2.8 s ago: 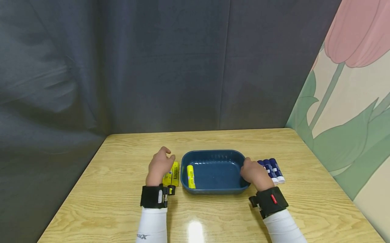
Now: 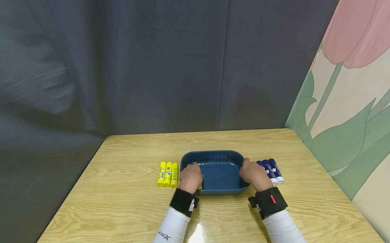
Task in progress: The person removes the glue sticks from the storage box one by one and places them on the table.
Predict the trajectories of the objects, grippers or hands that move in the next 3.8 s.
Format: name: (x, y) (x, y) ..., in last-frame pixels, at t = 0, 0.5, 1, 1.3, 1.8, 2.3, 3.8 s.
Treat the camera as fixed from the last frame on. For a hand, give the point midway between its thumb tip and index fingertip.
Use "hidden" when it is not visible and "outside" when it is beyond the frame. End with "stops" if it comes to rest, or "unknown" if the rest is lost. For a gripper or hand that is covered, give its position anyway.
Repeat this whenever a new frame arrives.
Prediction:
yellow glue stick: (199, 180) (199, 180) (199, 179) (199, 178) (200, 177) (198, 175) (165, 166)
left hand: (203, 173) (204, 173) (205, 171) (205, 170) (205, 168) (205, 166) (172, 157)

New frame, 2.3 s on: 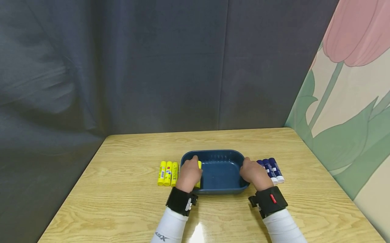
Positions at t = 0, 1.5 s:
yellow glue stick: (199, 174) (165, 166)
left hand: (205, 165) (172, 157)

